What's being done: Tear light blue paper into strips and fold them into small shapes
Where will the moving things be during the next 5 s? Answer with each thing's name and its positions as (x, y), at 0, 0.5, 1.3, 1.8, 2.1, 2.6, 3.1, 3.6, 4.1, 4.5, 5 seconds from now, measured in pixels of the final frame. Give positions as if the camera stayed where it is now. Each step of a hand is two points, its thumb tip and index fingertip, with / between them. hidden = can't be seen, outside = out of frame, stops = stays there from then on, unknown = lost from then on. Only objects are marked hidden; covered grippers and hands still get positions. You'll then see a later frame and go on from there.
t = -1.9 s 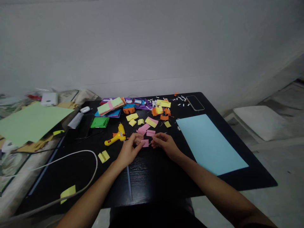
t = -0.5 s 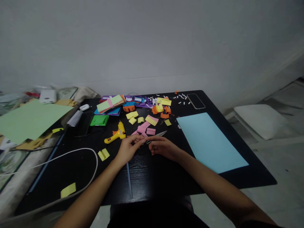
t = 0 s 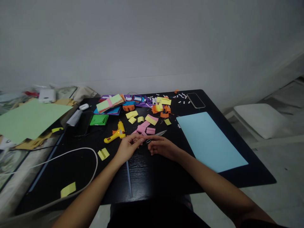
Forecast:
light blue paper sheet: (210, 139) (210, 139) (210, 139) (210, 139) (210, 139) (210, 143) (209, 144) (206, 143) (176, 133) (146, 145) (151, 147)
left hand: (145, 139)/(145, 138) (142, 139)/(141, 141) (143, 138)/(143, 131) (144, 139)/(144, 136) (138, 134)/(133, 134) (138, 135)/(136, 141) (143, 141)/(138, 149) (138, 136)/(135, 145) (129, 128)/(141, 134) (139, 138)/(140, 134) (139, 137)/(141, 134)
right hand: (152, 144)/(144, 138) (147, 152)/(141, 140) (154, 134)/(154, 136) (153, 136)/(154, 136) (154, 135)/(154, 135) (182, 130)/(185, 124) (187, 137)/(192, 135) (198, 133)/(196, 137) (182, 126)/(184, 128) (170, 133)/(173, 135) (171, 137)/(172, 134)

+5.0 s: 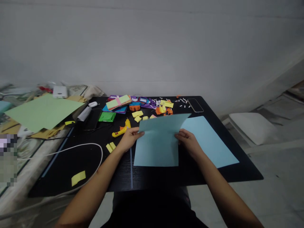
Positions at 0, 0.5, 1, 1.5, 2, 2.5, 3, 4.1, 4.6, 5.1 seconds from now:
light blue paper sheet: (158, 139) (161, 139) (153, 151) (145, 132) (149, 131) (150, 130) (150, 130) (152, 137) (150, 136) (156, 161)
left hand: (146, 133)/(147, 131) (140, 134)/(147, 131) (150, 138)/(151, 135) (141, 126)/(136, 123) (141, 127)/(136, 122) (142, 127)/(135, 122) (141, 128)/(136, 122) (129, 120)/(131, 125) (135, 122)/(134, 127) (152, 137)/(146, 144)
right hand: (174, 135)/(174, 133) (173, 127)/(172, 130) (157, 137)/(154, 129) (152, 120)/(154, 118) (152, 118)/(152, 117) (152, 118)/(151, 117) (152, 118)/(151, 117) (152, 120)/(153, 118) (153, 119)/(154, 117) (148, 134)/(150, 134)

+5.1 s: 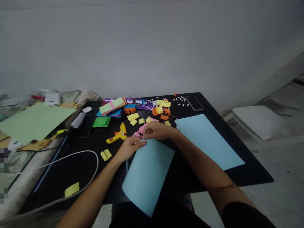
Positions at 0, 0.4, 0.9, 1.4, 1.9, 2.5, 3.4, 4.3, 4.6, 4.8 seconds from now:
light blue paper sheet: (149, 174) (148, 142) (152, 139) (149, 150) (147, 151) (145, 151) (145, 144) (156, 174) (177, 181) (179, 179)
left hand: (148, 143)/(143, 149) (133, 130)/(132, 134) (136, 133)/(134, 134) (137, 134)/(131, 128) (136, 134)/(130, 128) (134, 133)/(131, 128) (131, 129)/(130, 131) (136, 157)/(136, 159) (139, 166)/(142, 164) (147, 161)/(152, 157)
right hand: (143, 139)/(145, 139) (161, 125)/(164, 126) (145, 127)/(147, 126) (143, 127)/(140, 122) (138, 128)/(134, 127) (137, 127)/(133, 128) (151, 125)/(152, 120) (164, 146)/(164, 148) (165, 154)/(168, 157) (162, 159)/(164, 161)

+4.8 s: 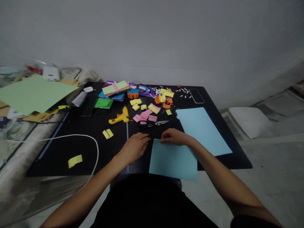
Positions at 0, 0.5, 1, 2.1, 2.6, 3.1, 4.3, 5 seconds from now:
light blue paper sheet: (173, 160) (162, 154) (158, 150) (155, 155) (156, 158) (154, 151) (152, 148) (152, 147)
left hand: (147, 142)/(151, 140) (148, 136)/(148, 138) (144, 136)/(143, 138) (142, 177)/(149, 173) (140, 148)/(145, 147) (144, 135)/(146, 136) (144, 143)/(148, 137) (148, 148)/(147, 137)
right hand: (160, 142)/(162, 144) (149, 138)/(149, 138) (165, 136)/(162, 136) (162, 176)/(156, 171) (171, 149)/(168, 146) (163, 135)/(160, 135) (167, 134)/(160, 134) (174, 170)/(165, 160)

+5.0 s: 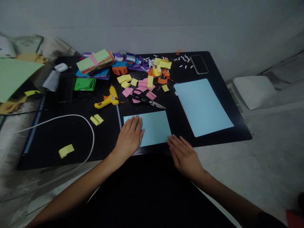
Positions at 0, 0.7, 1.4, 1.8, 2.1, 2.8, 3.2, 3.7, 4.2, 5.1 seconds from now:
left hand: (144, 130)/(142, 119) (143, 130)/(142, 119) (140, 162)/(143, 150) (131, 164)/(130, 152) (132, 157)/(136, 147) (138, 146)/(141, 143) (137, 145)/(142, 142) (145, 143)/(147, 141) (141, 145)/(141, 146) (120, 147)/(120, 150)
right hand: (172, 149)/(162, 140) (147, 123)/(146, 111) (148, 124)/(146, 110) (148, 124)/(146, 110) (147, 125)/(145, 117) (160, 142)/(160, 146) (177, 138)/(176, 142) (152, 143)/(151, 145) stops

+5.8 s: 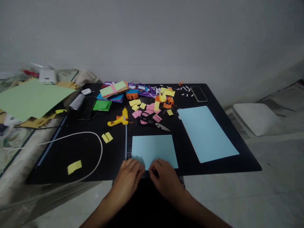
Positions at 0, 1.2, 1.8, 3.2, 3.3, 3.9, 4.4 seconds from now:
light blue paper sheet: (153, 151) (154, 150) (154, 151) (157, 154) (157, 154) (164, 133) (161, 141)
left hand: (142, 169)/(143, 173) (154, 164)/(155, 168) (135, 166)/(136, 170) (156, 145)/(156, 136) (155, 144)/(156, 136) (149, 143)/(148, 142) (152, 133)/(151, 133)
right hand: (152, 169)/(151, 172) (162, 166)/(160, 167) (162, 166)/(160, 168) (172, 147)/(168, 142) (172, 147)/(168, 142) (185, 131)/(187, 128) (182, 132)/(173, 134)

